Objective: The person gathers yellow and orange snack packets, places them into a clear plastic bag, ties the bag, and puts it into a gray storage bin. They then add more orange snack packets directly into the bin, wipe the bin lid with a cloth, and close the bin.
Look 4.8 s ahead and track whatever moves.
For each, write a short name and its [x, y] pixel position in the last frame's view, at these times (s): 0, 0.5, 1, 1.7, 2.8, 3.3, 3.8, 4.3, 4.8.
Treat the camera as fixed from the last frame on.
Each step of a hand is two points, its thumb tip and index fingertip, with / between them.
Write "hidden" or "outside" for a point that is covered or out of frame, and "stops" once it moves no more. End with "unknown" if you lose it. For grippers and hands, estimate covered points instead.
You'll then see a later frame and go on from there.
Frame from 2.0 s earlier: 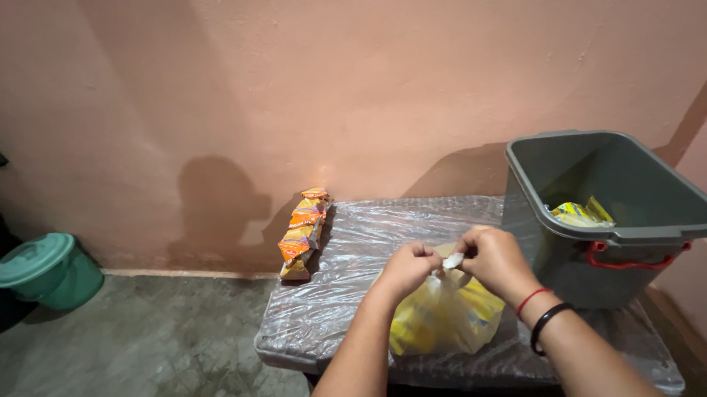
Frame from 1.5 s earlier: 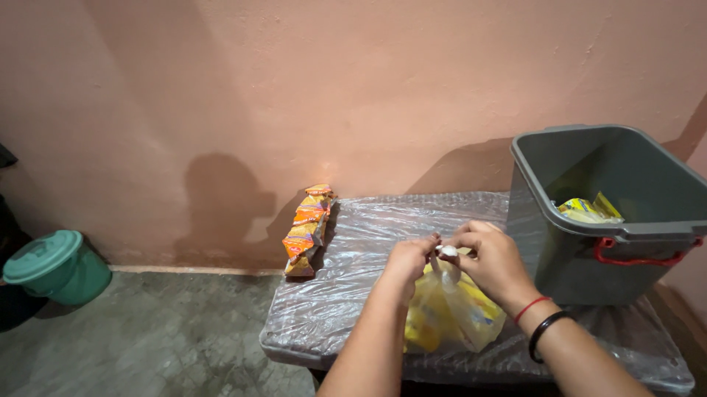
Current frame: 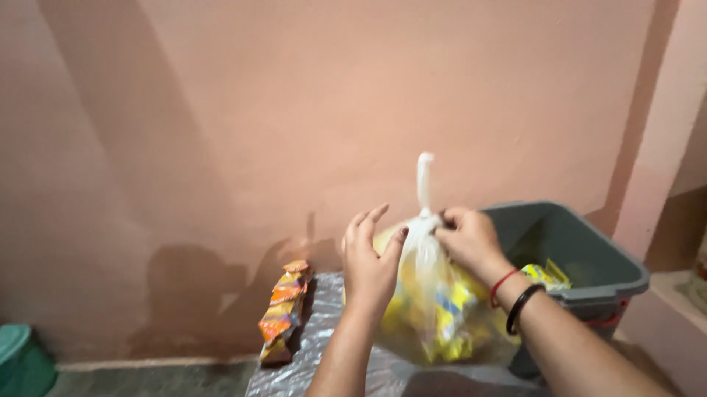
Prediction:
clear plastic bag of yellow snack packets: [436, 298] [511, 192] [536, 229] [509, 243] [519, 241] [518, 238] stops
left hand: [402, 235]/[381, 213] [466, 234]/[430, 194] [507, 295]/[496, 275] [502, 300]/[486, 268] [512, 273]/[485, 243] [536, 264]/[499, 234] [537, 268]/[500, 236] [530, 269]/[496, 237] [529, 271]/[495, 238]
right hand: [434, 229]/[434, 226] [534, 133]/[529, 131] [553, 168]/[545, 165] [512, 234]/[525, 216] [525, 230]/[540, 216] [523, 238]/[517, 236] [523, 230]/[525, 235] [527, 258]/[551, 238] [524, 251]/[562, 248]

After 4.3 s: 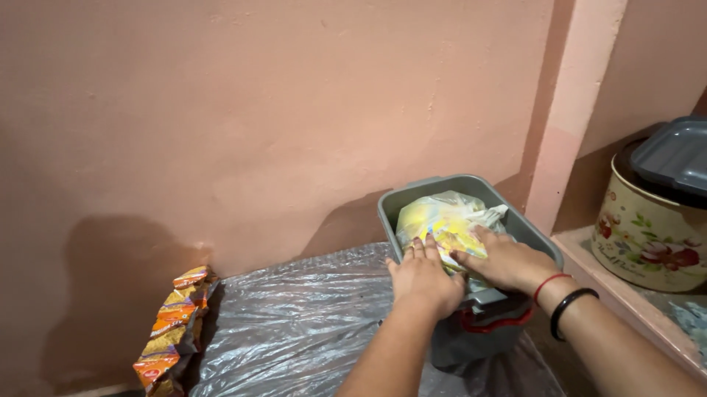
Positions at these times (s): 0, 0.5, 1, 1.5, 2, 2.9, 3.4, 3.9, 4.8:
strip of orange snack packets: [177, 329] [177, 329] [177, 329] [177, 329] [177, 329] [177, 329] [177, 329] [177, 329] [188, 311]
left hand: [462, 271]/[425, 234] [461, 275]/[424, 235] [464, 279]/[425, 239] [469, 280]/[428, 239] [466, 280]/[427, 245] [459, 276]/[422, 237] [429, 278]/[405, 246] [256, 296]/[251, 277] [176, 355]/[140, 357]
right hand: [457, 255]/[479, 227] [455, 248]/[490, 237] [439, 217]/[440, 211] [444, 220]/[440, 217] [420, 235]/[415, 230] [456, 237]/[476, 226] [445, 232]/[462, 220] [288, 266]/[303, 256] [191, 328]/[200, 324]

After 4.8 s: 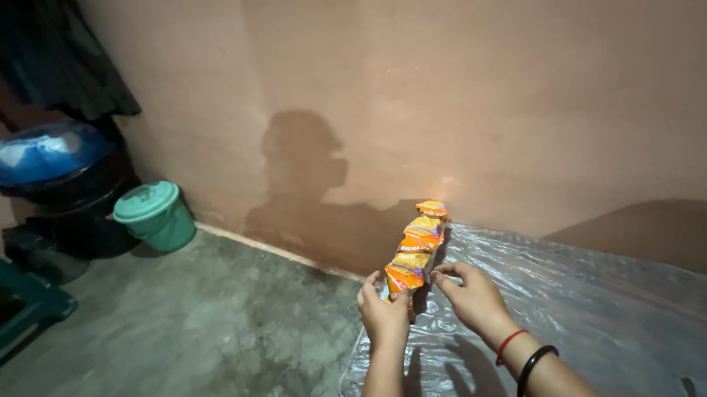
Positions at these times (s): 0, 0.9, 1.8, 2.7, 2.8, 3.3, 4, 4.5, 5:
strip of orange snack packets: [418, 251] [422, 248] [582, 335] outside outside outside outside outside outside
left hand: [407, 291]/[375, 274] [416, 293]/[397, 280] [620, 341]/[622, 297] [619, 279]/outside [628, 269]/[676, 268] outside outside outside outside
right hand: [436, 275]/[439, 273] [446, 285]/[445, 290] [666, 282]/[611, 280] outside outside outside outside outside outside

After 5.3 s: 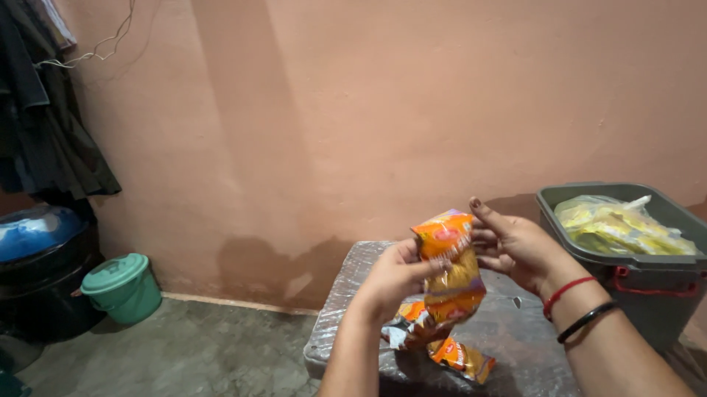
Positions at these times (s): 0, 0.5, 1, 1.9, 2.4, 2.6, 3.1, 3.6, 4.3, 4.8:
strip of orange snack packets: [447, 287] [436, 272] [461, 286] [437, 252] [455, 250] [455, 250] [444, 251] [465, 271] [454, 241] [461, 249]
left hand: [441, 264]/[447, 251] [406, 211]/[409, 208] [467, 316]/[477, 299] [402, 164]/[407, 167] [428, 217]/[462, 228] [463, 265]/[476, 235] [435, 171]/[440, 169] [428, 209]/[459, 227] [445, 163]/[451, 159] [425, 243]/[432, 242]
right hand: [479, 206]/[463, 225] [441, 294]/[425, 277] [457, 220]/[446, 223] [451, 262]/[436, 251] [462, 169]/[444, 173] [467, 159]/[443, 174] [465, 227]/[432, 233] [467, 196]/[451, 203] [492, 201]/[452, 227] [471, 225]/[455, 217]

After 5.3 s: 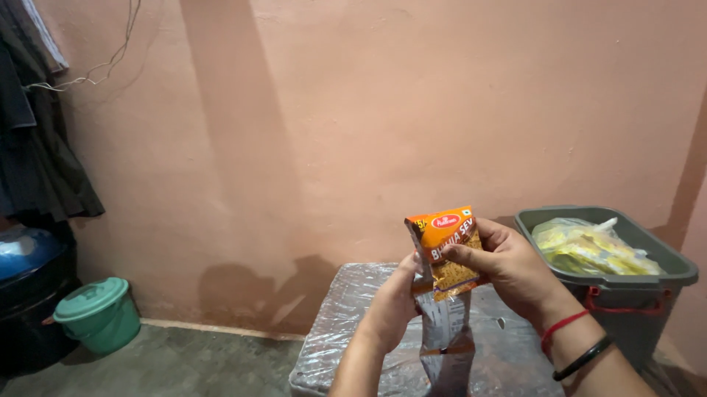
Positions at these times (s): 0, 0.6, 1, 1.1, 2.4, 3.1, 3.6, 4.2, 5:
strip of orange snack packets: [445, 270] [417, 265] [437, 264] [441, 260] [423, 270] [433, 264] [431, 250] [409, 254] [436, 251]
left hand: [417, 261]/[435, 250] [424, 278]/[400, 240] [417, 278]/[423, 234] [417, 266]/[413, 228] [430, 295]/[408, 234] [427, 287]/[383, 237] [391, 250]/[421, 242] [404, 253]/[377, 221] [427, 262]/[384, 231]
right hand: [452, 246]/[439, 236] [444, 249]/[451, 238] [454, 227]/[435, 246] [458, 236]/[438, 240] [448, 248]/[435, 261] [460, 247]/[441, 246] [479, 254]/[444, 238] [455, 278]/[440, 255] [458, 263]/[450, 247]

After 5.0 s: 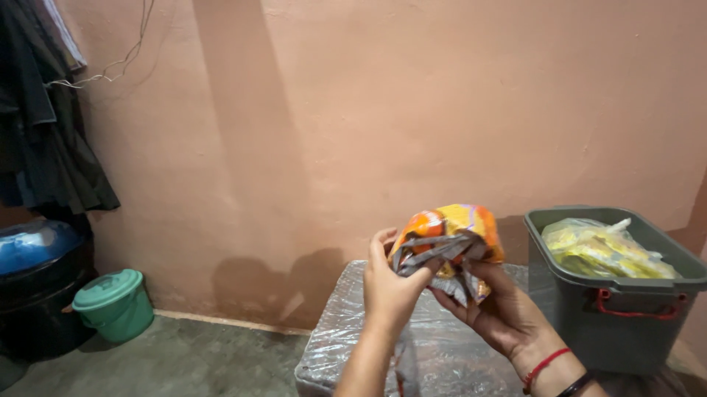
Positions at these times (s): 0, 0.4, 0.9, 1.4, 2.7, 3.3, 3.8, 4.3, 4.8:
strip of orange snack packets: [447, 250] [453, 246] [426, 244] [449, 236] [454, 249] [478, 232] [469, 245] [481, 251] [533, 235]
left hand: [439, 262]/[396, 230] [440, 258]/[400, 230] [407, 255]/[382, 224] [427, 253]/[416, 200] [436, 256]/[444, 204] [444, 247]/[421, 226] [442, 257]/[413, 211] [459, 230]/[427, 178] [479, 227]/[459, 226]
right hand: [470, 263]/[461, 247] [475, 264]/[463, 249] [446, 272]/[442, 256] [465, 261]/[453, 236] [470, 264]/[475, 215] [504, 246]/[491, 238] [497, 264]/[494, 246] [498, 264]/[490, 249] [554, 243]/[530, 240]

